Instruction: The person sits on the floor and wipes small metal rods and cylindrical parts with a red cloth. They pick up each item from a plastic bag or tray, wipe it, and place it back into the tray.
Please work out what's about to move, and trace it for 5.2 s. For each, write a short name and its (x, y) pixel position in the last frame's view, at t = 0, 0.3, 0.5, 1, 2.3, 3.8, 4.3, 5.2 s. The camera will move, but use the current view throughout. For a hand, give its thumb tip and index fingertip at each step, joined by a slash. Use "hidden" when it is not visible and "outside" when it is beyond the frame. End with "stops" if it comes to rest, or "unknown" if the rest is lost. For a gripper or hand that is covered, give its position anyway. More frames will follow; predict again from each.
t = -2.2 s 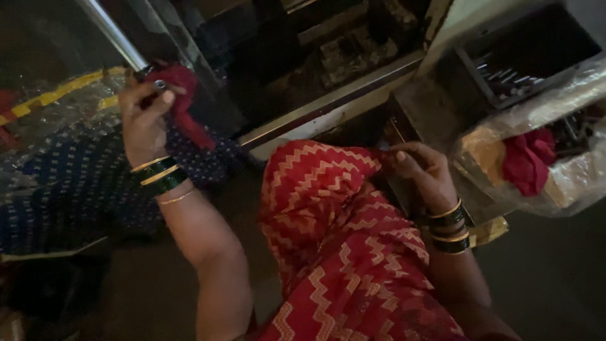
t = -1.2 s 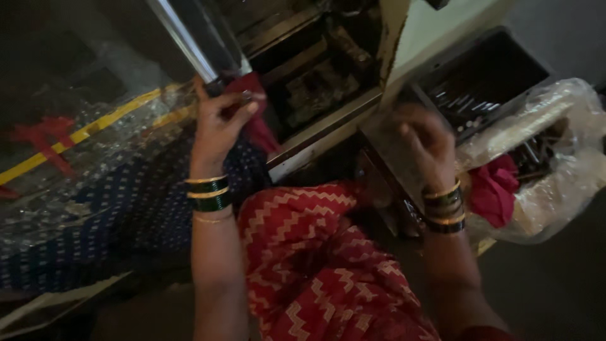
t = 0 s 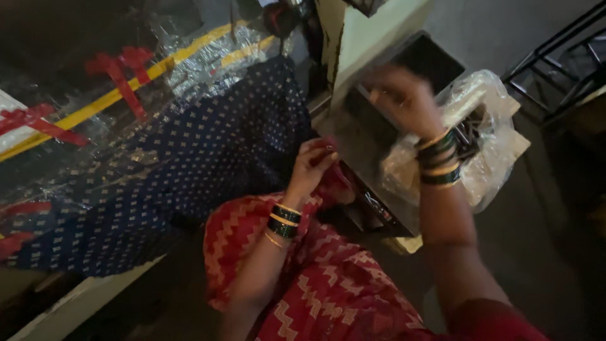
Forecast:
small red wiping cloth: (329, 156) (325, 173) (325, 182) (320, 187) (311, 202) (312, 204) (313, 207) (314, 217)
short hollow metal tube: (330, 150) (322, 173) (330, 185) (346, 183) (354, 179) (327, 191) (325, 203) (320, 215)
left hand: (334, 157)/(332, 150) (327, 178)/(328, 177) (337, 190)/(331, 183) (339, 202)/(330, 185) (317, 209)/(321, 204) (317, 211)/(321, 208) stops
right hand: (374, 98)/(369, 82) (337, 187)/(332, 171) (339, 191)/(338, 183) (345, 189)/(350, 181) (350, 179)/(354, 172) (320, 197)/(326, 187) (316, 210)/(324, 201) (313, 217)/(314, 212)

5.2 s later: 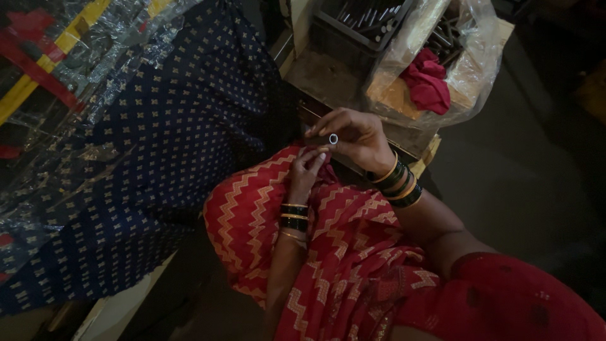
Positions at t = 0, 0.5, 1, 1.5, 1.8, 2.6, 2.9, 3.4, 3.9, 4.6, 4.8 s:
small red wiping cloth: (320, 159) (320, 159) (319, 157) (322, 162) (321, 160) (318, 150) (317, 149) (321, 146) (320, 144) (315, 159) (321, 151)
short hollow metal tube: (333, 139) (330, 142) (327, 145) (322, 149) (325, 147) (355, 82) (375, 75) (442, 45) (449, 35) hidden hidden
left hand: (323, 154)/(326, 151) (324, 155)/(327, 151) (324, 157)/(326, 152) (325, 156)/(326, 153) (325, 155)/(326, 154) (325, 154)/(328, 150) (322, 155)/(324, 150) (323, 153)/(327, 148) (324, 152)/(328, 148) (287, 151)/(295, 132) (296, 150)/(304, 129)
right hand: (326, 145)/(326, 137) (323, 145)/(322, 137) (323, 145)/(322, 139) (324, 148)/(320, 140) (326, 144)/(322, 139) (352, 96)/(354, 81) (387, 67)/(385, 57) (445, 47)/(446, 36) (445, 60)/(460, 44) (322, 164)/(309, 141) (333, 147)/(319, 138)

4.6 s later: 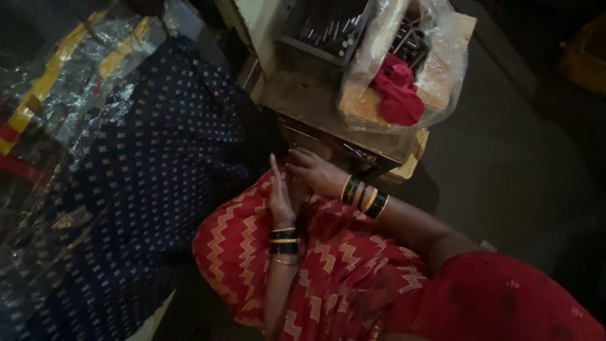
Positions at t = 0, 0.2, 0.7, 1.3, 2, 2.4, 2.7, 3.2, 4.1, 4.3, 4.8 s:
small red wiping cloth: (295, 180) (300, 172) (336, 53) (380, 4) (373, 23) (370, 19) (366, 17) (367, 19) (371, 28) (372, 33) (352, 61)
long steel rod: hidden hidden hidden hidden hidden hidden hidden hidden outside (321, 38) (302, 122)
left hand: (266, 177)/(272, 155) (273, 177)/(280, 152) (281, 173)/(291, 154) (304, 153)/(306, 145) (329, 12)/(326, 7) (322, 19)/(324, 21) (320, 21)/(321, 22) (330, 26)/(321, 25) (319, 16)/(327, 21) (312, 69)/(319, 70) (300, 136)/(304, 136)
right hand: (303, 184)/(287, 164) (311, 165)/(296, 159) (345, 68)/(330, 51) (380, 13)/(380, 1) (378, 25)/(378, 15) (375, 21)/(374, 13) (371, 19)/(371, 12) (369, 23)/(370, 12) (372, 27)/(372, 17) (373, 28)/(374, 19) (359, 64)/(354, 50)

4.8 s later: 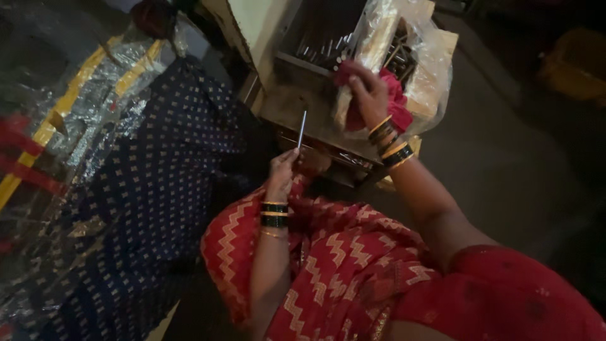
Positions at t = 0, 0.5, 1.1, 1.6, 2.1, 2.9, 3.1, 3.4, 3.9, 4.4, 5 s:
small red wiping cloth: (347, 75) (313, 144) (317, 132) (311, 109) (314, 111) (317, 112) (315, 115) (313, 120) (309, 116) (321, 119) (311, 117)
long steel rod: (302, 131) (303, 149) (311, 123) (317, 101) (320, 102) (322, 104) hidden hidden hidden hidden hidden
left hand: (301, 143)/(304, 144) (308, 134)/(314, 142) (308, 110)/(315, 122) (311, 108)/(307, 86) (312, 110)/(312, 103) (319, 112)/(315, 98) (327, 118)/(321, 98) (313, 127)/(318, 100) (310, 128)/(318, 97) (322, 130)/(328, 99) (313, 133)/(319, 102)
right hand: (353, 77)/(348, 65) (320, 148)/(305, 120) (319, 126)/(310, 112) (320, 106)/(316, 94) (317, 107)/(319, 97) (314, 108)/(316, 97) (312, 111)/(314, 98) (312, 114)/(314, 97) (311, 110)/(315, 97) (317, 112)/(318, 106) (313, 107)/(314, 101)

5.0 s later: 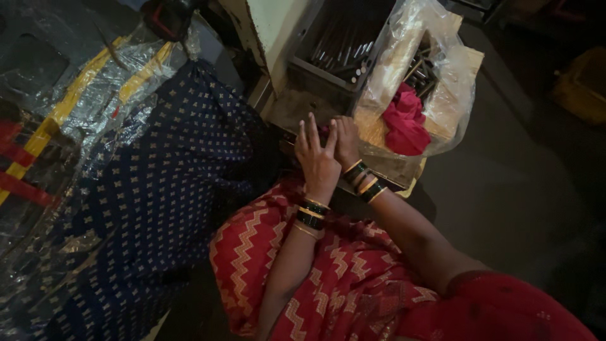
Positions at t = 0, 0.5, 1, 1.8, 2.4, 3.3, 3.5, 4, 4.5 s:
small red wiping cloth: (324, 134) (329, 137) (320, 148) (318, 167) (322, 175) (335, 173) (338, 171) (352, 160) (354, 152)
long steel rod: hidden hidden (312, 149) (310, 154) (309, 160) (306, 160) (308, 160) (318, 155) (325, 161)
left hand: (325, 151)/(334, 120) (332, 151)/(340, 120) (313, 153)/(303, 144) (307, 150)/(311, 148) (292, 150)/(294, 147) (275, 149)/(279, 147) (276, 150)/(281, 148) (290, 152)/(293, 152) (314, 166)/(315, 165)
right hand: (327, 123)/(329, 117) (321, 126)/(328, 127) (317, 146)/(318, 135) (321, 164)/(322, 156) (330, 171)/(332, 164) (339, 169)/(340, 161) (339, 168)/(341, 161) (354, 151)/(350, 151) (359, 138)/(352, 141)

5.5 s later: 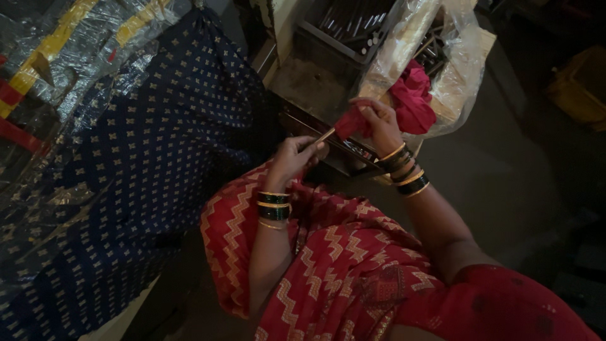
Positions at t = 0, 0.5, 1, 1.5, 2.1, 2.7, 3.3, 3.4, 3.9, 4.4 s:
small red wiping cloth: (352, 122) (356, 125) (351, 117) (353, 118) (295, 101) (300, 78) (327, 103) (328, 108) (351, 133) (390, 148)
long steel rod: (326, 135) (325, 137) (316, 130) (305, 104) (268, 110) (272, 113) (284, 114) (290, 115) (307, 123) (319, 129)
left hand: (323, 143)/(325, 146) (321, 144)/(321, 138) (315, 133)/(316, 129) (292, 125)/(295, 123) (263, 135)/(272, 135) (268, 137)/(276, 138) (278, 137)/(288, 139) (282, 137)/(292, 138) (297, 143)/(305, 146) (308, 149)/(314, 152)
right hand: (362, 108)/(352, 104) (374, 112)/(359, 106) (372, 109)/(358, 95) (361, 114)/(357, 91) (284, 114)/(282, 89) (288, 87)/(279, 70) (320, 109)/(315, 80) (320, 110)/(315, 88) (348, 143)/(346, 121) (385, 157)/(384, 136)

